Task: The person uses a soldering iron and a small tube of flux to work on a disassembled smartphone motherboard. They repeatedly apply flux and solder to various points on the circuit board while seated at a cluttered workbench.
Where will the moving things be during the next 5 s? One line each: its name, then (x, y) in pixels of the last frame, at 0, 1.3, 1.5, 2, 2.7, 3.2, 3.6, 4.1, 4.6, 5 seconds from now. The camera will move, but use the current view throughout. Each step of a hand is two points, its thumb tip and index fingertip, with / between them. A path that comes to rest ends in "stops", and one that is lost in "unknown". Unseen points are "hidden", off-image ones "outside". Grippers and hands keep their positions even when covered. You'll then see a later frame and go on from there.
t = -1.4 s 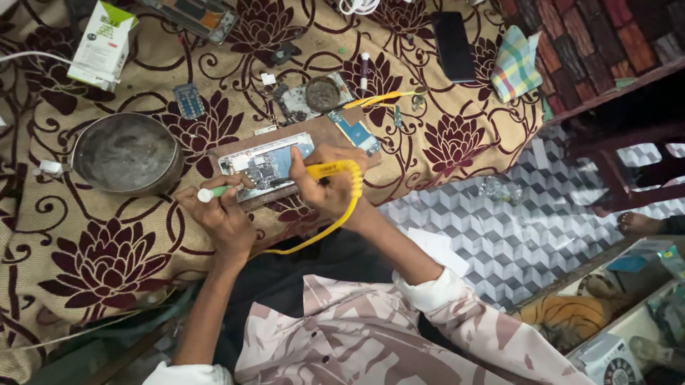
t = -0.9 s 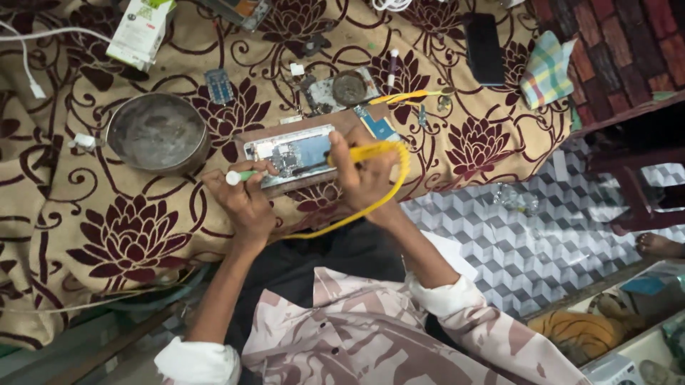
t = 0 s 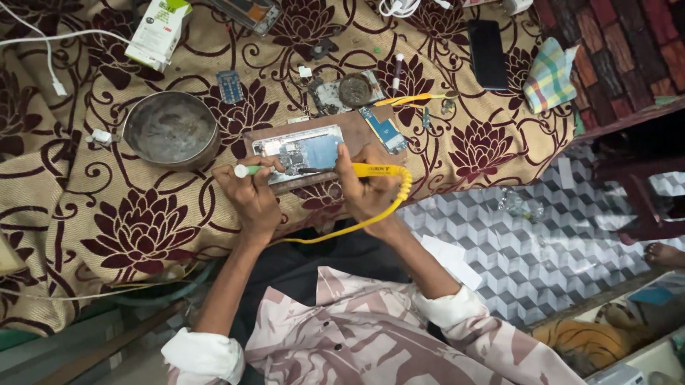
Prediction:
yellow soldering iron: (359, 170) (425, 163) (431, 153) (424, 110) (412, 97) (405, 101) (406, 103) (414, 126) (392, 161) (387, 164)
right hand: (342, 154)/(345, 158) (440, 151)/(427, 166) (458, 149)/(431, 154) (414, 93)/(410, 101) (408, 86)/(406, 98) (404, 88)/(400, 99) (401, 94)/(399, 99) (409, 124)/(408, 117) (403, 149)/(393, 153) (402, 157)/(396, 154)

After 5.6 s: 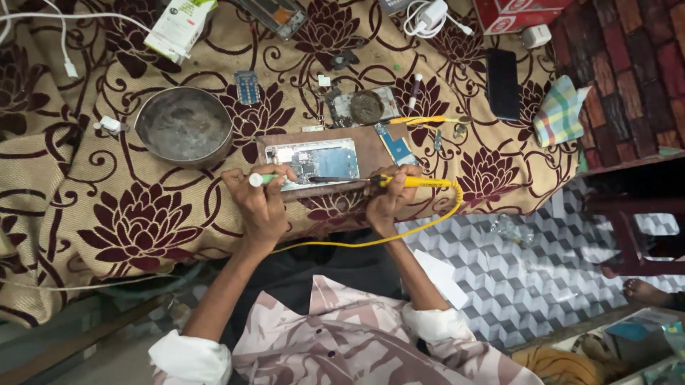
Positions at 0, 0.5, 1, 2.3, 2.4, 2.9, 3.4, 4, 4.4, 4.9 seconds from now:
yellow soldering iron: (390, 181) (389, 181) (391, 181) (352, 168) (352, 169) (359, 158) (360, 183) (408, 178) (437, 143) (422, 136)
right hand: (401, 174)/(398, 172) (402, 176)/(398, 173) (398, 175)/(397, 174) (349, 158)/(336, 149) (356, 161)/(339, 149) (340, 160)/(334, 144) (344, 174)/(352, 187) (404, 185)/(417, 174) (450, 141)/(439, 138) (429, 131)/(419, 129)

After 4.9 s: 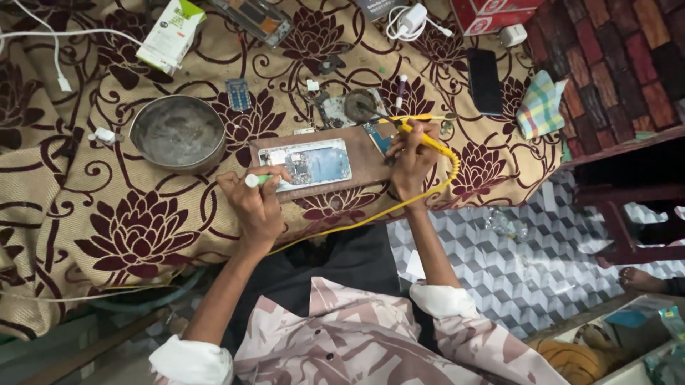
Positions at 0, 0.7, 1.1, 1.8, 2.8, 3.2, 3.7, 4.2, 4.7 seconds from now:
yellow soldering iron: (413, 132) (415, 129) (414, 127) (418, 126) (394, 161) (390, 173) (388, 174) (384, 174) (362, 178)
right hand: (420, 126)/(410, 126) (424, 122)/(411, 122) (422, 121)/(409, 123) (428, 122)/(413, 121) (415, 149)/(395, 155) (413, 164)/(395, 167) (406, 164)/(395, 170) (398, 160)/(388, 171) (363, 161)/(371, 182)

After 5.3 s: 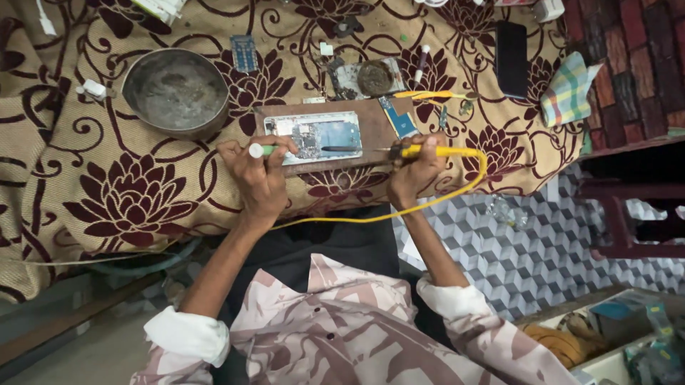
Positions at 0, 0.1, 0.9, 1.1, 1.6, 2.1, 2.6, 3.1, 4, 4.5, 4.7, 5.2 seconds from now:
yellow soldering iron: (412, 151) (411, 151) (400, 156) (399, 158) (381, 154) (377, 162) (376, 156) (418, 144) (437, 94) (432, 94) (431, 93) (422, 122)
small green screwdriver with white cap: (267, 150) (267, 151) (267, 153) (269, 152) (264, 150) (261, 152) (259, 145) (259, 151) (256, 148) (260, 153) (260, 151) (237, 146)
left hand: (281, 150)/(287, 153) (284, 150)/(288, 153) (281, 148)/(283, 152) (283, 148)/(285, 153) (281, 147)/(283, 151) (279, 148)/(285, 152) (277, 142)/(286, 146) (271, 148)/(281, 153) (269, 145)/(279, 152) (275, 145)/(287, 154) (276, 143)/(284, 154) (242, 153)/(256, 137)
right hand: (436, 139)/(418, 144) (436, 140)/(419, 145) (420, 144)/(411, 151) (418, 144)/(412, 152) (381, 141)/(380, 142) (371, 142)/(371, 140) (398, 136)/(373, 120) (439, 130)/(432, 147) (440, 80)/(438, 94) (436, 79)/(433, 93) (440, 80)/(436, 95) (426, 131)/(429, 115)

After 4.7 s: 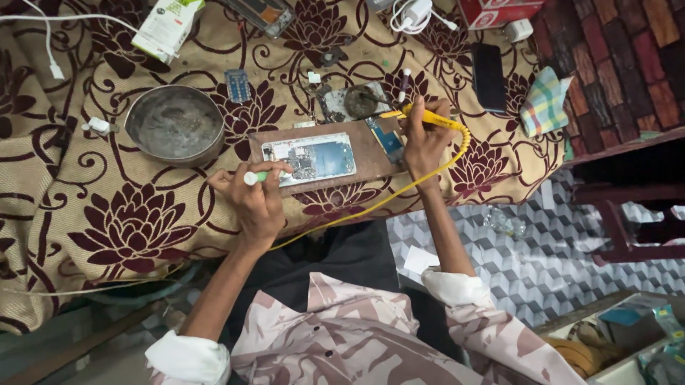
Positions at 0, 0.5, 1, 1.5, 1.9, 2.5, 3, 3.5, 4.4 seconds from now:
yellow soldering iron: (414, 112) (409, 139) (388, 152) (397, 165) (394, 168) (393, 169) (394, 169) (378, 176) (376, 181)
small green screwdriver with white cap: (260, 176) (238, 174) (258, 162) (250, 160) (255, 162) (262, 163) stops
left hand: (275, 168)/(283, 177) (243, 179)/(255, 164) (272, 163)/(274, 155) (258, 161)/(250, 142) (262, 168)/(254, 145) (270, 169)/(264, 146) (270, 167)/(264, 144) stops
right hand: (421, 100)/(420, 114) (413, 147)/(415, 132) (395, 157)/(391, 145) (417, 159)/(410, 157) (421, 160)/(405, 161) (418, 161)/(404, 162) (411, 158)/(402, 165) (391, 165)/(389, 170) (375, 161)/(384, 180)

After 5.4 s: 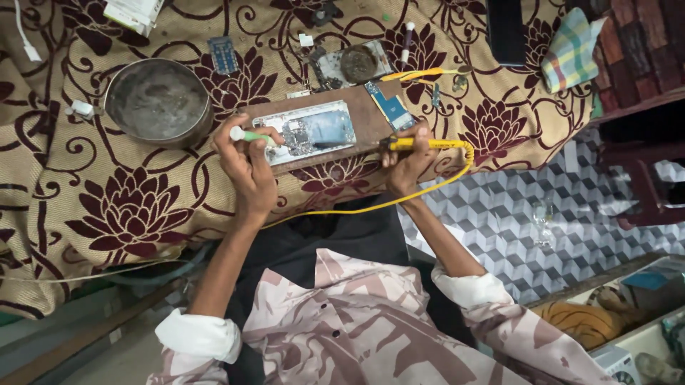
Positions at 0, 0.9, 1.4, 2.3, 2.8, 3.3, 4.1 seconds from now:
yellow soldering iron: (399, 143) (396, 150) (392, 152) (368, 157) (418, 131) (440, 76) (420, 71)
right hand: (425, 131)/(405, 139) (419, 135)/(405, 145) (415, 137)/(403, 146) (365, 133)/(374, 161) (446, 109)/(430, 128) (460, 57)/(445, 72) (438, 56)/(421, 67)

